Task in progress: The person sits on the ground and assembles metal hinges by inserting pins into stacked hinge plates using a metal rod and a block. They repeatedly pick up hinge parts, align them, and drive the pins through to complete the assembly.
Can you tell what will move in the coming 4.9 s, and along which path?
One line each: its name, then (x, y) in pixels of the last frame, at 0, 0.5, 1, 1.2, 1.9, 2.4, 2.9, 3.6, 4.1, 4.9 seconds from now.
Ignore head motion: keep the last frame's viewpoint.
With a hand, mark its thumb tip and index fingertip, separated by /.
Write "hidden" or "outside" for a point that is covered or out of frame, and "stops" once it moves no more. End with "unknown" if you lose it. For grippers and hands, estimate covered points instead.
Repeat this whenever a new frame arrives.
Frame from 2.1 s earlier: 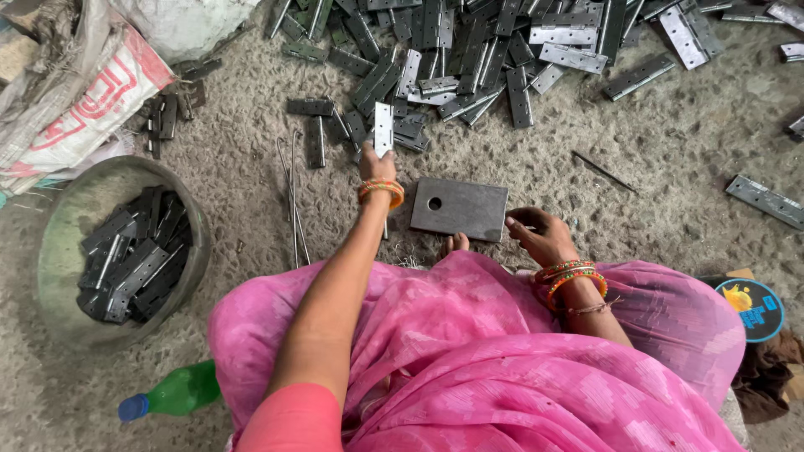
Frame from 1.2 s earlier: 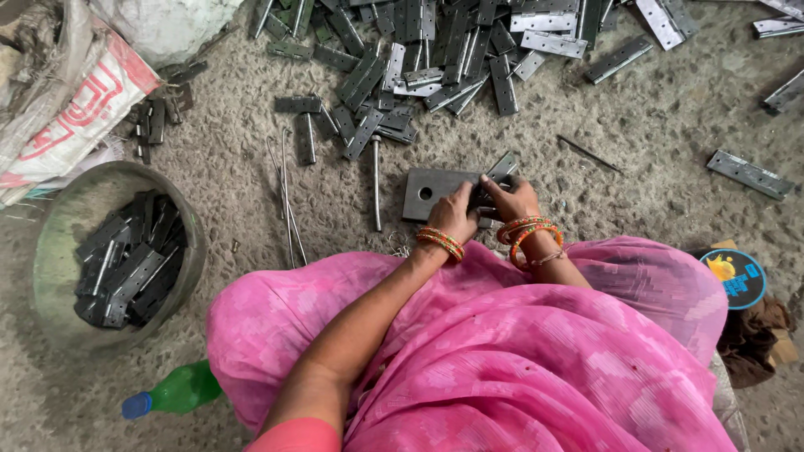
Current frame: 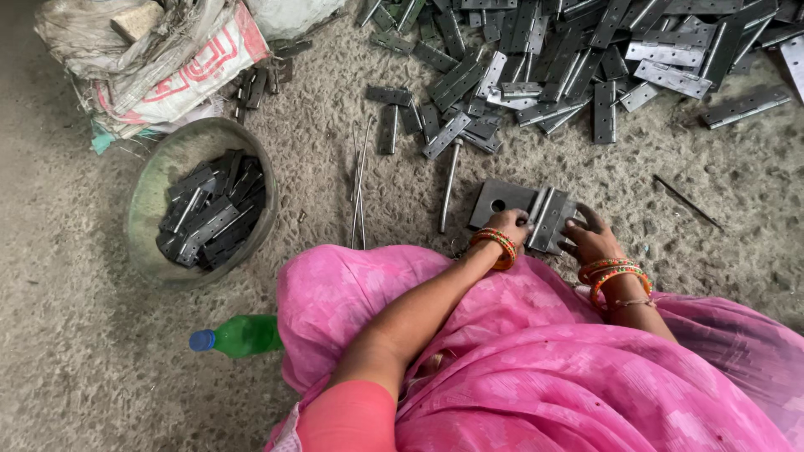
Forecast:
metal hinge: (446, 134) (446, 134) (446, 134) (446, 134) (448, 153) (505, 190) (579, 208) (548, 208) (548, 219) (542, 217)
left hand: (537, 224)/(532, 214) (495, 186)/(489, 178) (434, 152)/(431, 131) (436, 158)/(431, 135) (449, 144)/(451, 153) (487, 208)/(484, 196) (569, 232)/(552, 214) (534, 204)/(528, 201) (537, 226)/(533, 214) (443, 145)/(420, 133)

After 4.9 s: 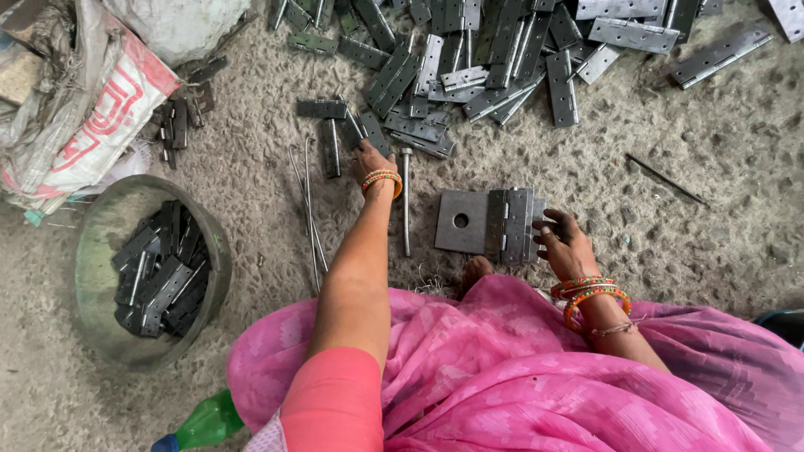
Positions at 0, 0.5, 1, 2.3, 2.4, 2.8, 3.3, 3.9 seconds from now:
metal hinge: (373, 133) (374, 168) (409, 168) (528, 225) stops
metal hinge: (330, 148) (330, 148) (330, 148) (330, 148) (330, 148) (340, 156) (383, 153) (459, 183)
left hand: (393, 152)/(366, 144) (375, 172)/(372, 177) (406, 170)/(404, 171) (340, 161)/(320, 155) (342, 162)/(321, 152) (347, 179)/(335, 172) (385, 165)/(376, 160) (452, 206)/(444, 195)
right hand: (545, 229)/(545, 213) (539, 224)/(540, 208) (532, 225)/(538, 209) (550, 234)/(552, 219) (551, 234)/(552, 219) (548, 232)/(549, 216) (532, 225)/(538, 209) (529, 221)/(534, 204)

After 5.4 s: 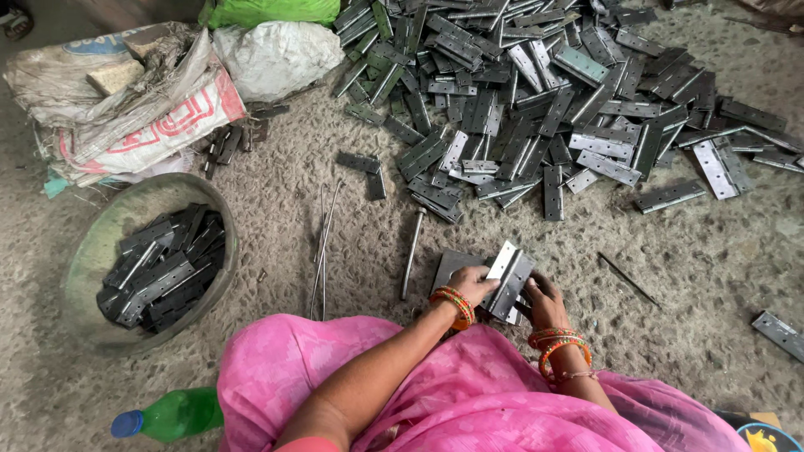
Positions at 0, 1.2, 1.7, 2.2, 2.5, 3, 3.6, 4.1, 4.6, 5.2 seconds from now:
metal hinge: (435, 193) (435, 193) (426, 190) (421, 190) (404, 199) (475, 226) (507, 280) (503, 288) stops
metal hinge: (440, 208) (440, 208) (440, 208) (440, 208) (440, 208) (440, 208) (440, 208) (440, 208) (446, 209) (458, 190)
left hand: (497, 281)/(494, 277) (449, 221)/(448, 205) (455, 194)/(454, 188) (437, 209)/(440, 201) (417, 204)/(419, 198) (458, 231)/(468, 216) (485, 314)/(498, 308) (434, 233)/(439, 227) (436, 202)/(439, 195) (444, 205)/(438, 196)
right hand: (529, 278)/(526, 271) (524, 297)/(529, 287) (526, 300)/(529, 290) (523, 295)/(526, 284) (521, 289)/(523, 278) (514, 295)/(519, 283) stops

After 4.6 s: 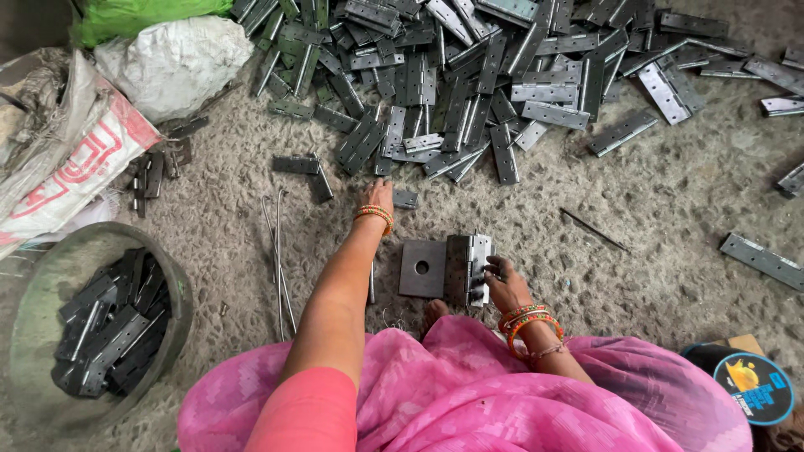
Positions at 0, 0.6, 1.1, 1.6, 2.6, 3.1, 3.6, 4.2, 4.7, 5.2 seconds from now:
metal hinge: (396, 198) (399, 183) (414, 247) (481, 280) (466, 274) (420, 264) (453, 277) hidden hidden hidden
stack of metal hinges: hidden hidden hidden hidden hidden hidden hidden (453, 254) (471, 256) (476, 261)
left hand: (386, 189)/(389, 181) (394, 193)/(385, 184) (415, 244)/(407, 235) (462, 270)/(457, 264) (451, 266)/(456, 269) (436, 249)/(429, 251) (469, 278)/(454, 262) (441, 261)/(434, 245) (448, 263)/(449, 247) (448, 270)/(451, 254)
right hand: (488, 273)/(491, 259) (484, 271)/(487, 257) (480, 264)/(484, 249) (475, 250)/(480, 239) (491, 251)/(484, 243) (509, 251)/(503, 244) (494, 261)/(499, 251) (468, 252)/(483, 270) (469, 258)/(487, 270) (474, 268)/(499, 272)

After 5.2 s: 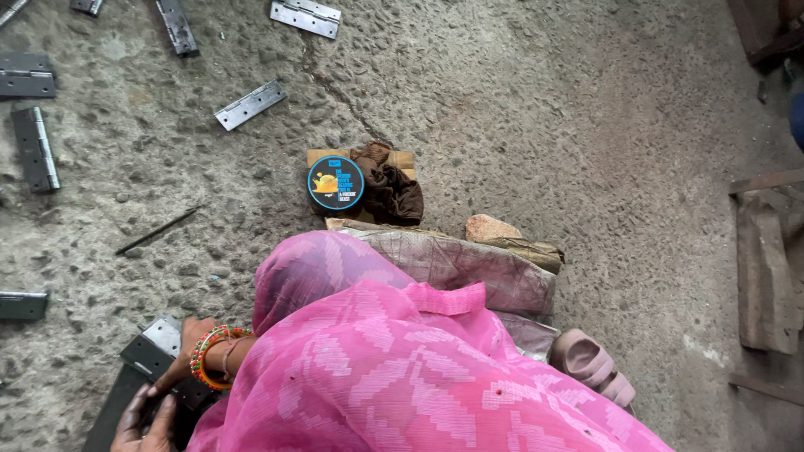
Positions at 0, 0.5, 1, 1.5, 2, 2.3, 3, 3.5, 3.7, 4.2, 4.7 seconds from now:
stack of metal hinges: (166, 362) (187, 343) (127, 371) (142, 407) (132, 406) stops
long steel bolt: outside outside outside outside outside outside outside outside (104, 451) (114, 447) outside
left hand: (170, 396)/(150, 386) (196, 366)/(162, 366) (168, 392)/(120, 393) (160, 416)/(115, 417) (141, 445)/outside outside outside outside outside outside outside
right hand: (160, 383)/(189, 339) (178, 368)/(199, 322) (151, 397)/(133, 348) (160, 438)/(104, 395) (157, 423)/(109, 403) (156, 424)/(110, 403) (155, 426)/(107, 407) (154, 427)/(110, 407) (155, 424)/(112, 407) (155, 423)/(107, 403) (154, 424)/(114, 409)

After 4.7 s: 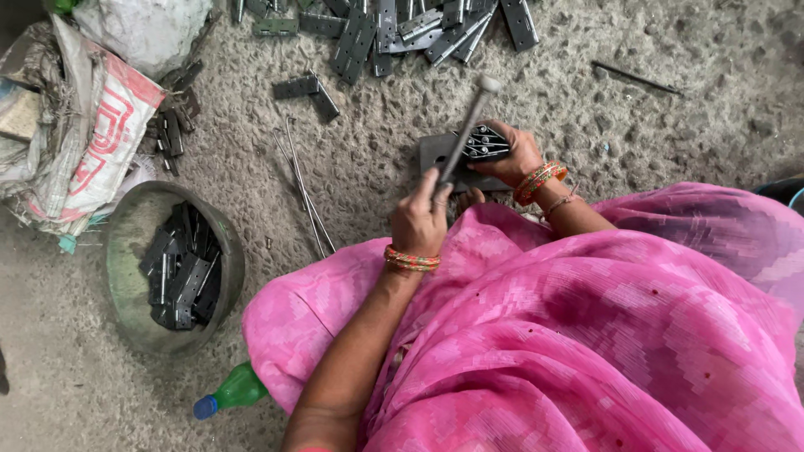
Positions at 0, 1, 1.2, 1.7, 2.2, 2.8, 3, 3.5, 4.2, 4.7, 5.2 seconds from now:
long steel bolt: (464, 136) (462, 132) (475, 148) (454, 142) (448, 136) (429, 131) (370, 154) (393, 158) stops
left hand: (448, 184)/(440, 165) (447, 182)/(440, 165) (454, 183)/(448, 168) (439, 173)/(435, 161) (434, 170)/(429, 158) (414, 165)/(416, 160) (378, 169)/(385, 171) (446, 150)/(445, 148) (464, 151)/(465, 148) (456, 173)/(460, 175) (422, 150)/(424, 156)
right hand: (472, 167)/(475, 136) (474, 167)/(479, 128) (473, 165)/(478, 133) (473, 168)/(477, 128) (474, 167)/(478, 127) (472, 168)/(475, 130) (469, 167)/(476, 132) (485, 128)/(483, 122) (490, 126)/(487, 121) (483, 147)/(493, 116) (501, 127)/(504, 114)

